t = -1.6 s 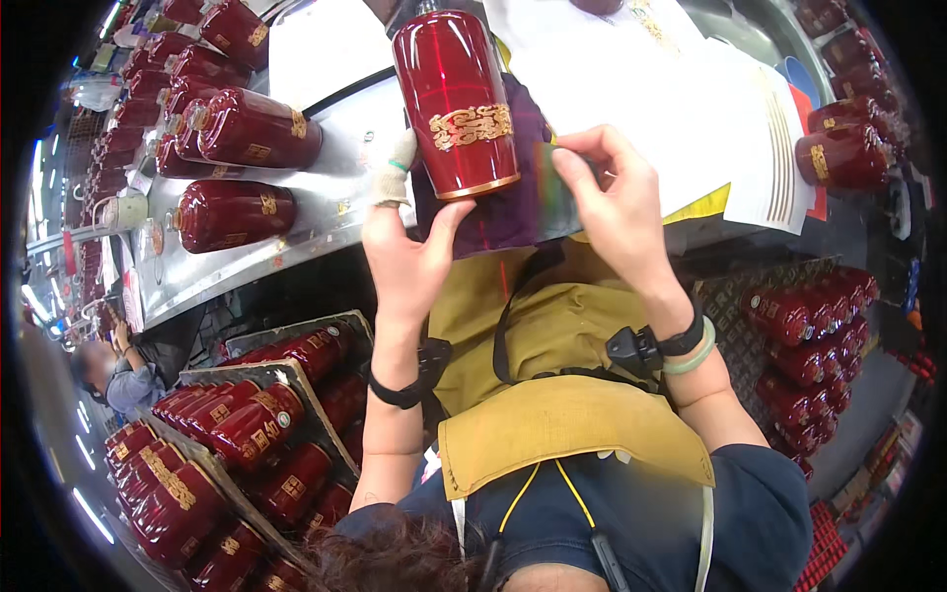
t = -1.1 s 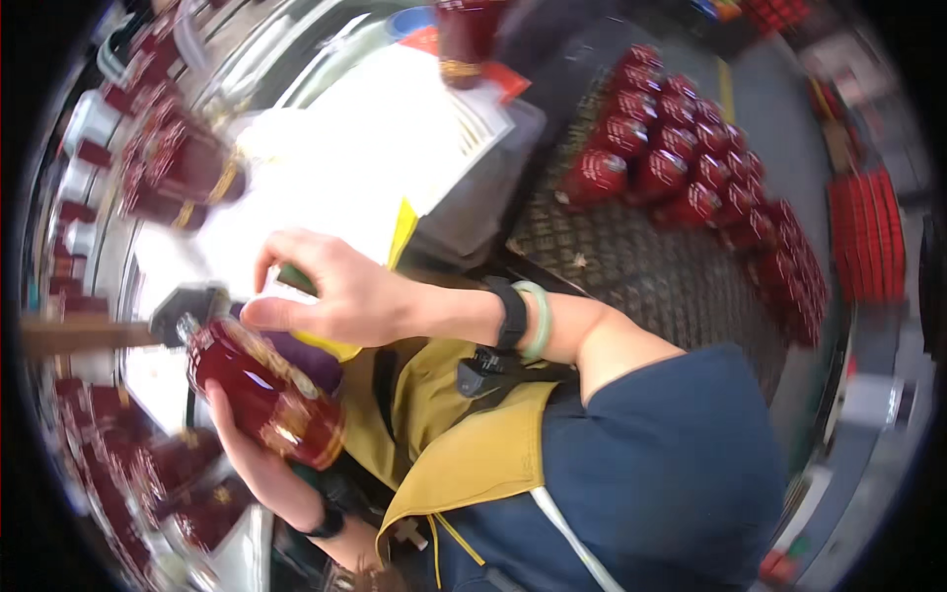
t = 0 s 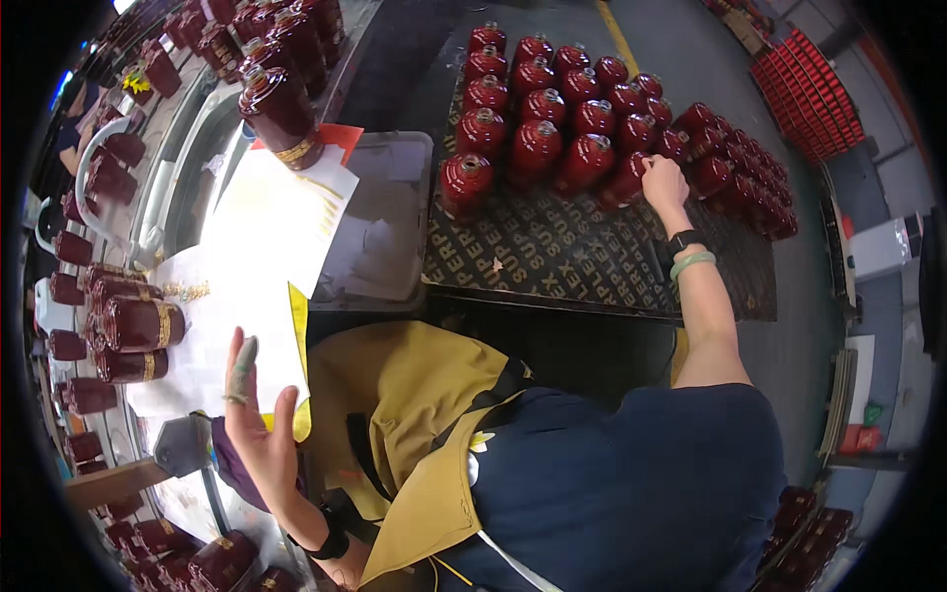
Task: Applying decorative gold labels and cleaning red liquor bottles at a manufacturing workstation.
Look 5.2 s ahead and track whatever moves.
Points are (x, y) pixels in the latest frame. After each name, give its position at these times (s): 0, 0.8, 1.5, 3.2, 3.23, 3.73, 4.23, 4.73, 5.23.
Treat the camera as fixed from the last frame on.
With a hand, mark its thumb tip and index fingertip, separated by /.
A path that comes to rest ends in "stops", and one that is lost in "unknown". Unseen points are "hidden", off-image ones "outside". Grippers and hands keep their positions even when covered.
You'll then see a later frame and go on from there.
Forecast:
red liquor bottle with gold decoration: (225, 562) (225, 562) (228, 523) (213, 475) (215, 476) stops
thin gold decal strip: hidden hidden hidden (239, 192) (230, 201) (238, 405) (263, 482) stops
left hand: (283, 394)/(247, 347) (242, 588)/outside (227, 536)/(218, 494) (274, 472)/(224, 491) (275, 472)/(225, 490) (272, 468)/(227, 490) (263, 489)/(238, 493) stops
right hand: (643, 159)/(648, 163) (373, 115)/(371, 108) (302, 517)/(209, 477) (202, 201)/(204, 194) (195, 204)/(197, 199) (239, 395)/(235, 389) (258, 476)/(260, 468) (261, 465)/(263, 453) (262, 462)/(264, 451)

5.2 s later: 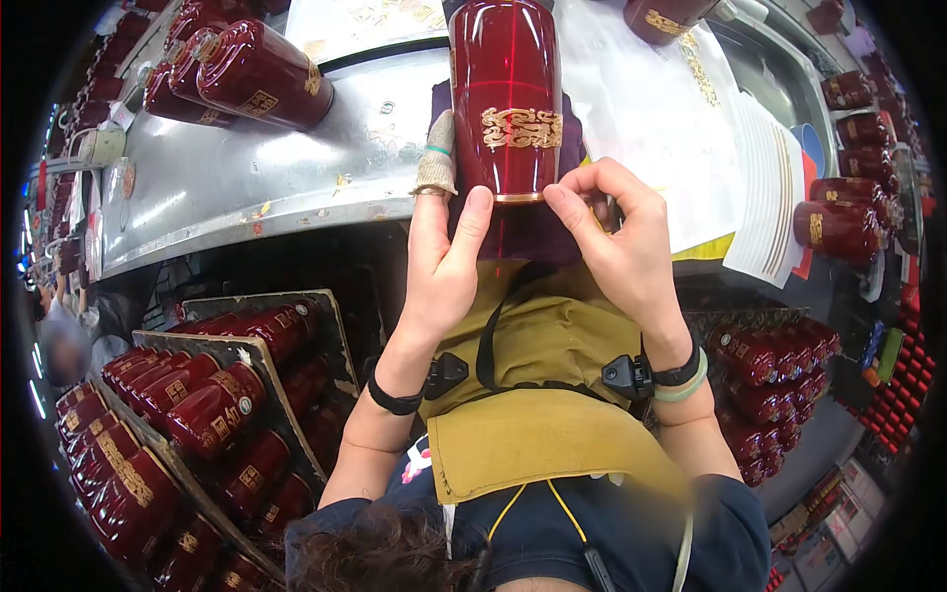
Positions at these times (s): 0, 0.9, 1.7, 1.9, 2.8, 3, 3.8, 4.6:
left hand: (485, 190)/(445, 121) (495, 202)/(457, 158) (495, 205)/(483, 177) (490, 200)/(486, 176) (506, 200)/(456, 141) (489, 199)/(453, 123) (487, 190)/(454, 120) (478, 196)/(480, 175)

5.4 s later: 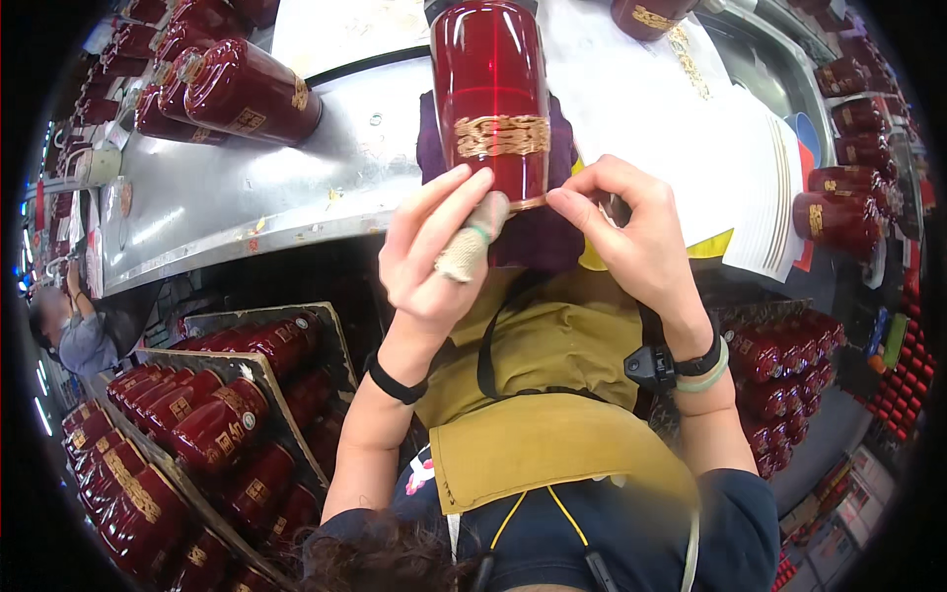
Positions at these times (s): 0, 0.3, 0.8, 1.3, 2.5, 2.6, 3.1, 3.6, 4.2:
left hand: (491, 198)/(489, 187) (472, 203)/(462, 181) (478, 202)/(476, 187) (480, 206)/(477, 188) (466, 204)/(451, 176) (473, 204)/(455, 174) (475, 199)/(462, 182) (490, 200)/(490, 182) (483, 200)/(476, 176)

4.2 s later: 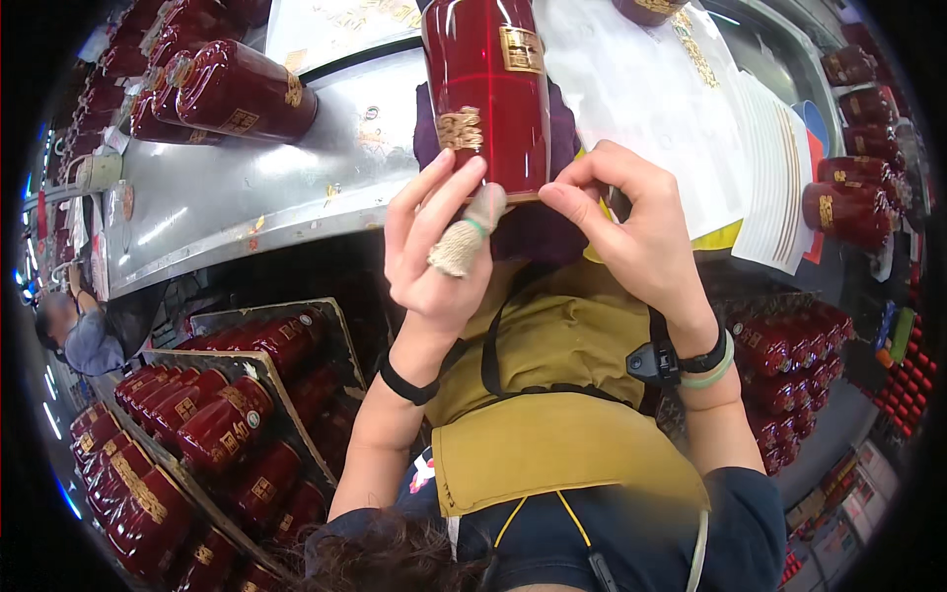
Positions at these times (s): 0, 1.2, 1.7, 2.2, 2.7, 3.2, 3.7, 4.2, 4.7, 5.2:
dark green scraper card: hidden (595, 186) (588, 184) (595, 183) (603, 193) (553, 224) (550, 226) (550, 228) (553, 229) (565, 201)
thin gold decal strip: (521, 195) (507, 195) (504, 197) (517, 194) (504, 194) (485, 193) (489, 193) (490, 194) (492, 191) (497, 186)
left hand: (483, 193)/(474, 169) (463, 199)/(450, 168) (461, 200)/(449, 171) (476, 209)/(461, 173) (527, 202)/(479, 162) (468, 195)/(445, 148) (466, 193)/(436, 138) (479, 196)/(477, 141) (463, 197)/(434, 142) (423, 54)/(424, 64)
right hand: (549, 190)/(564, 190) (522, 181)/(549, 177) (520, 177)/(542, 176) (537, 170)/(540, 177) (609, 159)/(603, 145) (552, 182)/(556, 172) (554, 182)/(558, 175) (550, 184)/(553, 177) (571, 177)/(576, 173) (559, 170)/(565, 168)

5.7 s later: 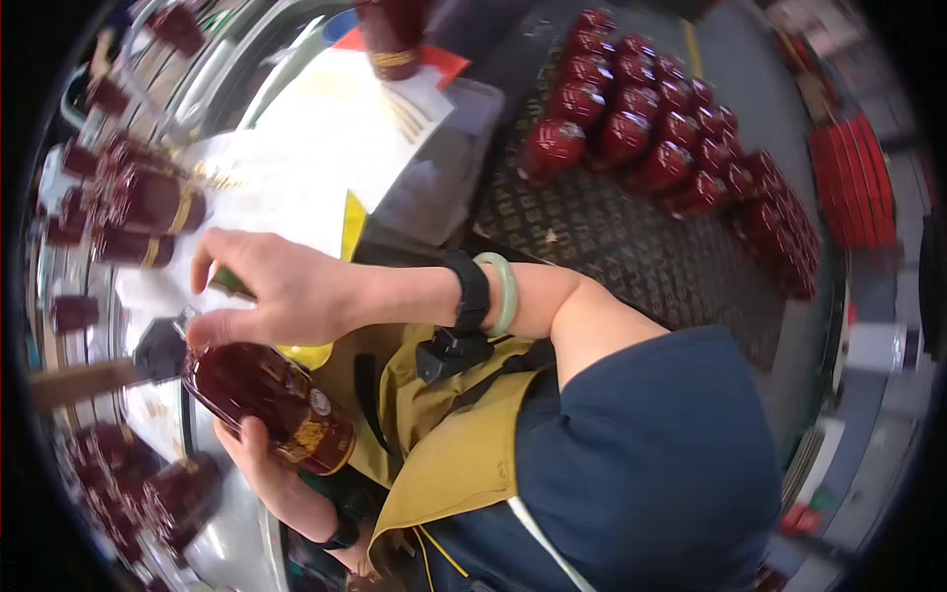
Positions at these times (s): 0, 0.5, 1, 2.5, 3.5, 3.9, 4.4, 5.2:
red liquor bottle with gold decoration: (269, 407) (548, 256) (724, 223) hidden hidden hidden hidden hidden
red liquor bottle with gold decoration: hidden hidden hidden (178, 510) (240, 349) (220, 363) (212, 367) (209, 372)
dark green scraper card: (231, 281) hidden hidden hidden (262, 343) (266, 284) hidden hidden
left hand: (241, 413)/(224, 371) (448, 302)/(397, 206) (385, 274)/(361, 216) (161, 503)/(170, 517) (182, 378)/(194, 350) (189, 380)/(180, 371) (230, 386)/(189, 385) (277, 394)/(200, 403)
right hand: (200, 321)/(213, 292) (573, 215)/(581, 217) (746, 211)/(747, 217) (323, 255)/(315, 256) (297, 411)/(203, 325) (278, 339)/(240, 314) (361, 100)/(339, 87) (243, 123)/(250, 118)

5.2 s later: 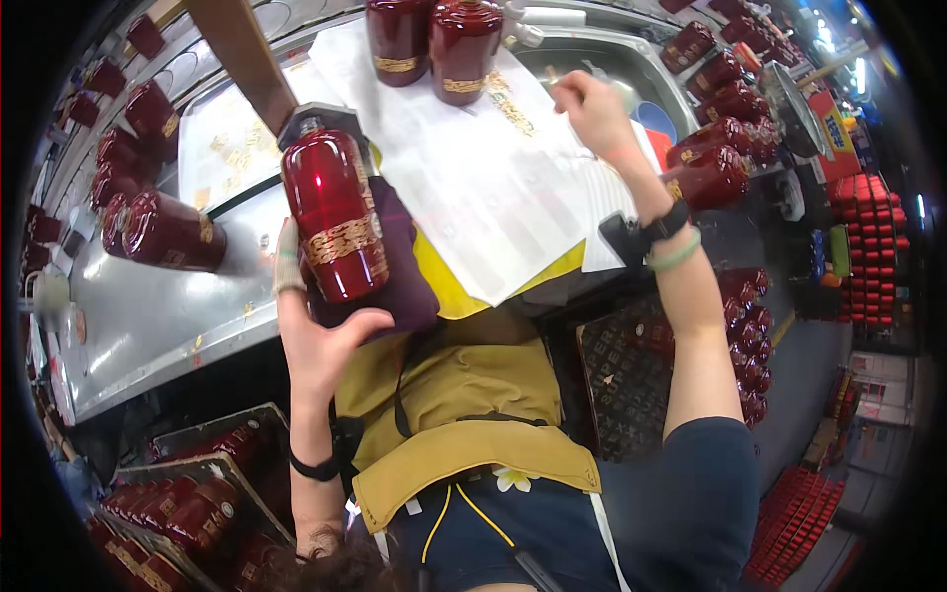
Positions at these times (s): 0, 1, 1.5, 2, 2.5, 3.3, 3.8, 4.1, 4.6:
thin gold decal strip: hidden (366, 286) (371, 283) (369, 284) (374, 282) (379, 280) (387, 276) (380, 281) (379, 282)
left hand: (383, 303)/(295, 223) (351, 285)/(308, 236) (351, 283)/(310, 238) (332, 295)/(303, 260) (356, 295)/(346, 278) (340, 297)/(329, 281) (367, 286)/(348, 267) (344, 294)/(320, 277) (353, 295)/(321, 278)
right hand: (554, 93)/(556, 94) (383, 283)/(392, 279) (388, 275)/(404, 273) (387, 276)/(403, 273) (391, 275)/(405, 271) (407, 270)/(422, 268) stops

